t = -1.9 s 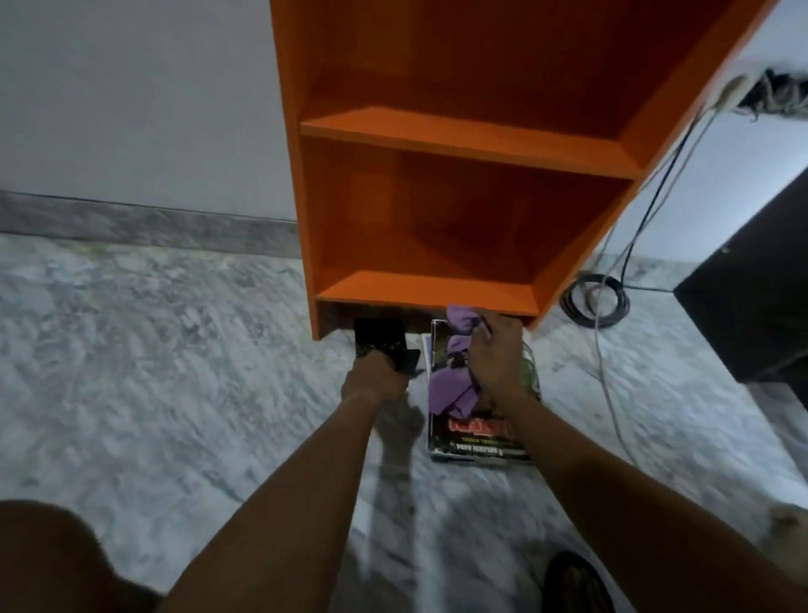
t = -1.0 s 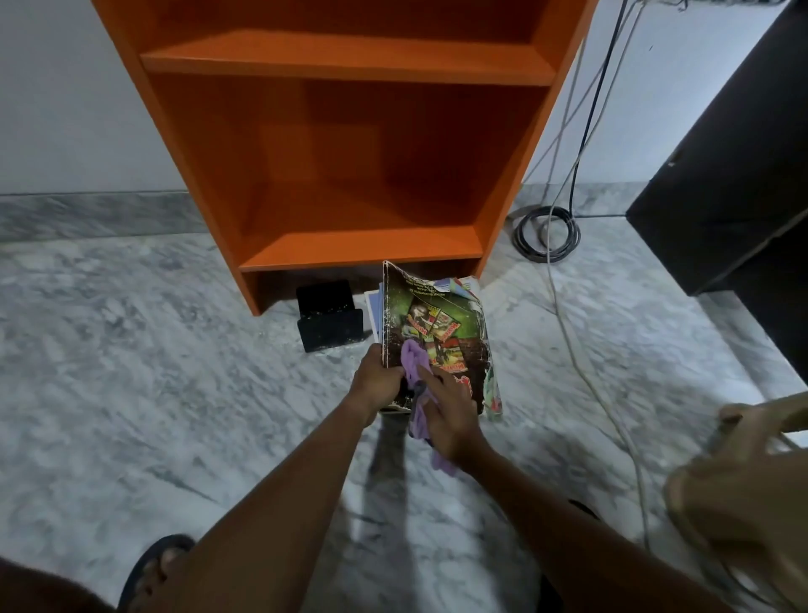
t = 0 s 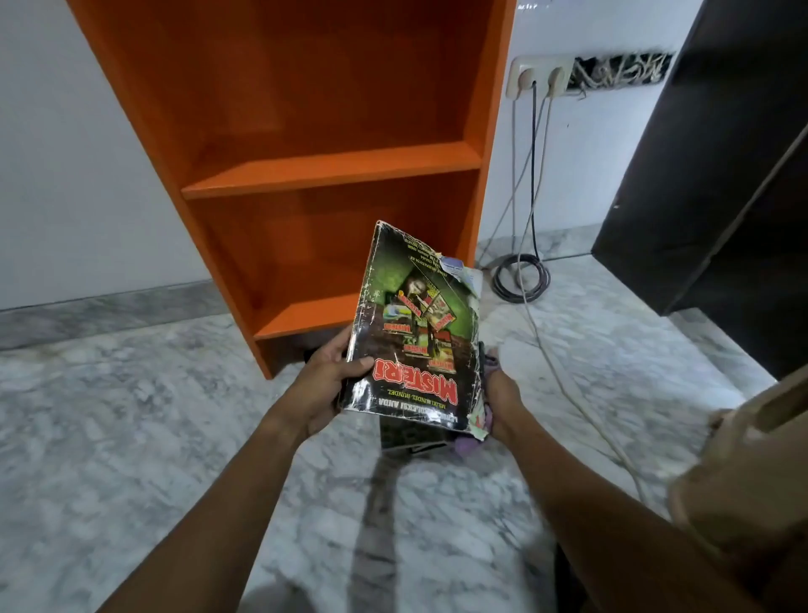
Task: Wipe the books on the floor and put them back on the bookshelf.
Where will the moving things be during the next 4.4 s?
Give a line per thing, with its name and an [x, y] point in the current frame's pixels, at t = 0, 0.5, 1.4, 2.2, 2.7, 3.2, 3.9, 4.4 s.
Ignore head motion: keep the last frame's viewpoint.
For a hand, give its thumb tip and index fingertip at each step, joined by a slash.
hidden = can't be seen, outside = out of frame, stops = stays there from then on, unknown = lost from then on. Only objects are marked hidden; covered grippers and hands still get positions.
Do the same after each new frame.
purple rag: [472, 437] [424, 355] [438, 369] [439, 363] [385, 256] [445, 369] [470, 342] [390, 296]
worn dark Misteri magazine: [417, 331] [394, 337] [383, 361] [362, 295] [391, 325] [356, 323] [360, 304] [327, 289]
left hand: [374, 364]/[379, 324] [401, 282]/[359, 276] [343, 282]/[380, 285] [354, 262]/[324, 262] [364, 271]/[400, 273] [312, 259]/[362, 269] [323, 310]/[330, 309] [348, 301]/[338, 270]
right hand: [472, 357]/[454, 368] [404, 357]/[414, 366] [413, 273]/[390, 296] [381, 318]/[414, 335] [373, 286]/[380, 235] [410, 286]/[410, 327] [436, 283]/[452, 283] [365, 280]/[358, 283]

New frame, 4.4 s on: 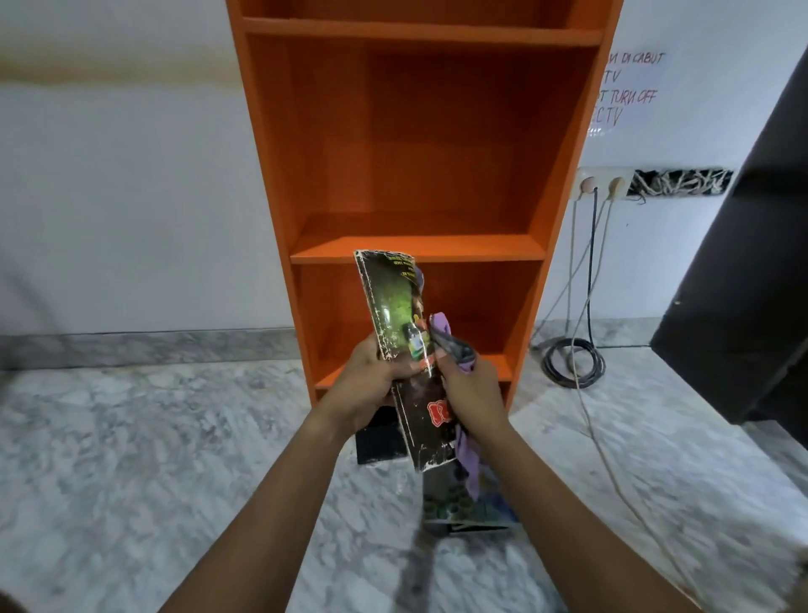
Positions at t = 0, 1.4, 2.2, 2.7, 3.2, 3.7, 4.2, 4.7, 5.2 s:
purple rag: [457, 367] [381, 241] [472, 402] [491, 471] [454, 400] [506, 378] [505, 343] [487, 367] [524, 415]
worn dark Misteri magazine: [407, 354] [304, 143] [305, 152] stops
blue math textbook: [461, 495] [461, 495] [461, 495] [460, 449] [480, 445] [464, 417] [473, 398] [446, 344] [446, 333]
left hand: [422, 367]/[416, 338] [315, 188]/[310, 189] [426, 401]/[424, 391] [448, 476]/[438, 487] [451, 471]/[463, 422] [442, 437]/[458, 376] [465, 422]/[476, 358] [429, 382]/[421, 323] [405, 368]/[406, 321]
right hand: [437, 349]/[428, 351] [372, 201]/[377, 204] [473, 340]/[477, 355] [488, 483]/[494, 472] [451, 415]/[456, 396] [503, 356]/[497, 369] [489, 343]/[479, 351] [475, 371]/[473, 369] [479, 349]/[477, 334]

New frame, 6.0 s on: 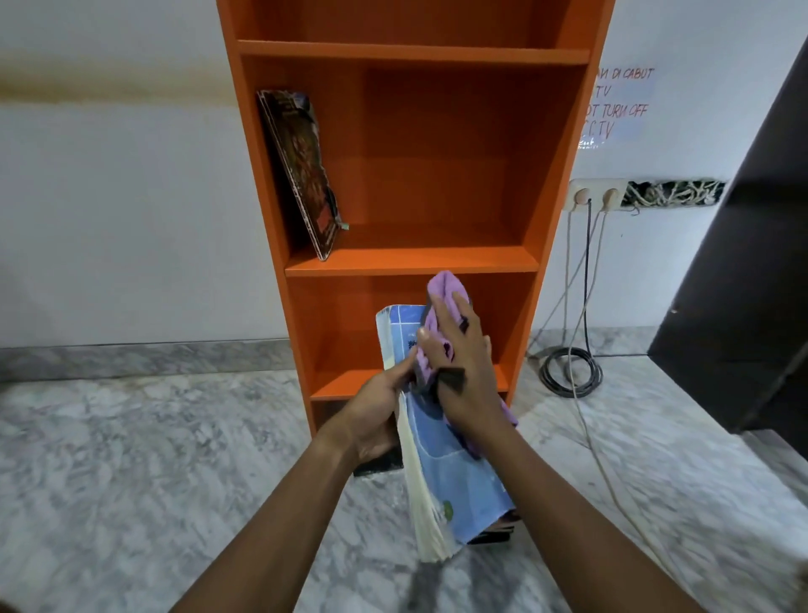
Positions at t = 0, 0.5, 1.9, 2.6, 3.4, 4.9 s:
purple rag: [441, 322] [471, 411] [493, 387] [453, 286] [389, 259] [494, 509]
blue math textbook: [442, 436] [402, 380] [410, 341] [382, 258] [303, 146] hidden
Kolam Hias garden pond book: [452, 481] [452, 481] [452, 481] [452, 481] [452, 481] [453, 451]
left hand: [419, 348]/[453, 353] [369, 317]/[400, 313] [387, 310]/[412, 315] [355, 278]/[347, 249] [309, 190]/[300, 185] [444, 499]/[435, 510]
right hand: [424, 329]/[426, 299] [455, 371]/[445, 380] [468, 323]/[453, 311] [441, 233]/[446, 216] [380, 211]/[393, 200] [485, 496]/[498, 473]

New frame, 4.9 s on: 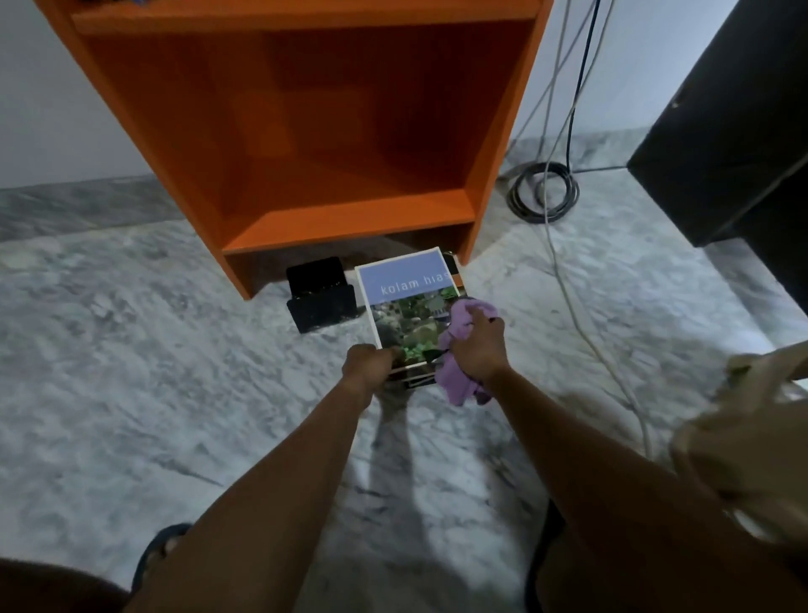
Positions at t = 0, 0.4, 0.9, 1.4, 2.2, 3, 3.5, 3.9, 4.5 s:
purple rag: [458, 354] [418, 348] [454, 317] [424, 253] [478, 213] [433, 288] [341, 200] [445, 233] [401, 252]
Kolam Hias garden pond book: [410, 307] [414, 300] [407, 303] [420, 314] [444, 264] [357, 154] [395, 200] [365, 231] [309, 180]
left hand: [403, 351]/[393, 362] [391, 339]/[398, 296] [370, 341]/[386, 268] [389, 322]/[414, 253] [396, 302]/[426, 215] [350, 159]/[308, 98] [292, 127]/[367, 123] [279, 123]/[348, 122] [286, 136]/[293, 157]
right hand: [449, 343]/[463, 317] [407, 336]/[403, 330] [449, 267]/[443, 278] [412, 226]/[393, 212] [490, 143]/[472, 150] [398, 192]/[397, 206] [285, 174]/[317, 9] [416, 105]/[392, 124] [378, 219]/[363, 204]

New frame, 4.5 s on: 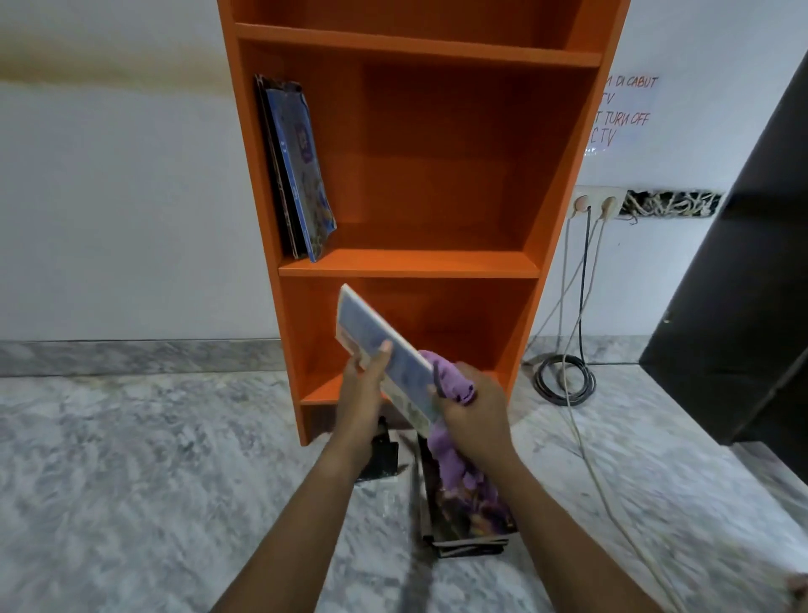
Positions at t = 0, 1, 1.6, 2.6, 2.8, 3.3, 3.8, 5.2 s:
purple rag: [451, 417] [457, 383] [415, 255] [396, 311] [440, 394] [497, 515] [464, 493] [409, 412]
Kolam Hias garden pond book: [388, 360] [394, 345] [345, 184] [310, 187] stops
black Cyber Law book: [467, 506] [467, 506] [467, 506] [467, 506] [467, 506] [465, 467] [468, 460] [414, 464]
left hand: [391, 342]/[387, 349] [361, 342]/[368, 330] [338, 211]/[333, 203] [338, 275]/[331, 271] [401, 392]/[394, 393] [444, 515]/[428, 520] [447, 511]/[451, 474] [394, 430]/[406, 387]
right hand: [437, 393]/[429, 384] [451, 313]/[449, 308] [405, 201]/[419, 189] [382, 266]/[403, 239] [440, 345]/[471, 329] [491, 498]/[514, 482] [473, 507]/[464, 493] [422, 435]/[406, 409]

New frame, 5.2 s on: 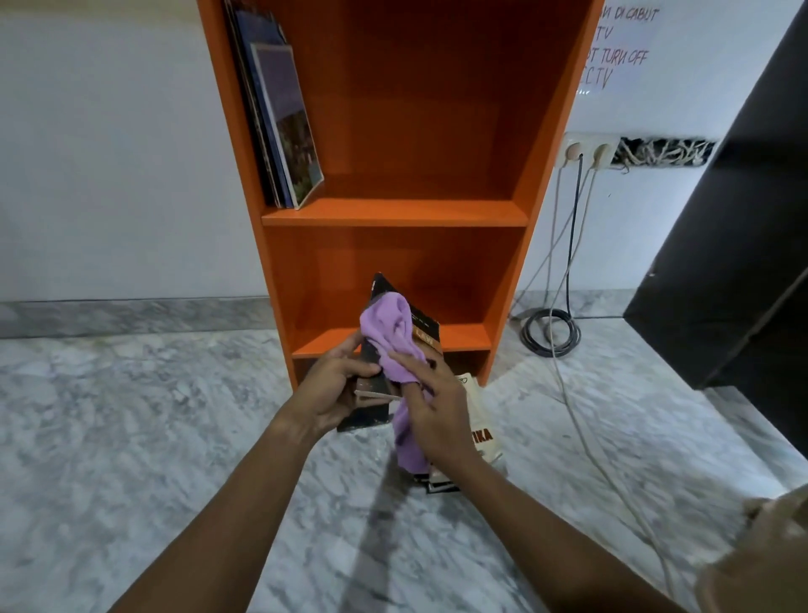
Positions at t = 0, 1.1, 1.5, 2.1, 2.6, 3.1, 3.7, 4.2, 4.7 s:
purple rag: [396, 354] [377, 323] [469, 337] [461, 372] [395, 312] [456, 339] [418, 226] [366, 217] [376, 234]
black Cyber Law book: [389, 356] [400, 308] [433, 346] [372, 297] [361, 261] [378, 287] [323, 72] [285, 59] [280, 62]
left hand: [382, 372]/[393, 331] [374, 301]/[410, 312] [387, 304]/[421, 309] [337, 275]/[339, 287] [353, 274]/[390, 281] [361, 264]/[377, 274] [334, 208]/[330, 181] [291, 144]/[284, 140] [307, 182]/[290, 176]
right hand: [409, 376]/[393, 351] [361, 364]/[365, 300] [458, 280]/[451, 308] [433, 335]/[431, 334] [390, 329]/[383, 304] [443, 267]/[435, 279] [424, 171]/[420, 174] [369, 167]/[367, 168] [375, 181]/[379, 174]

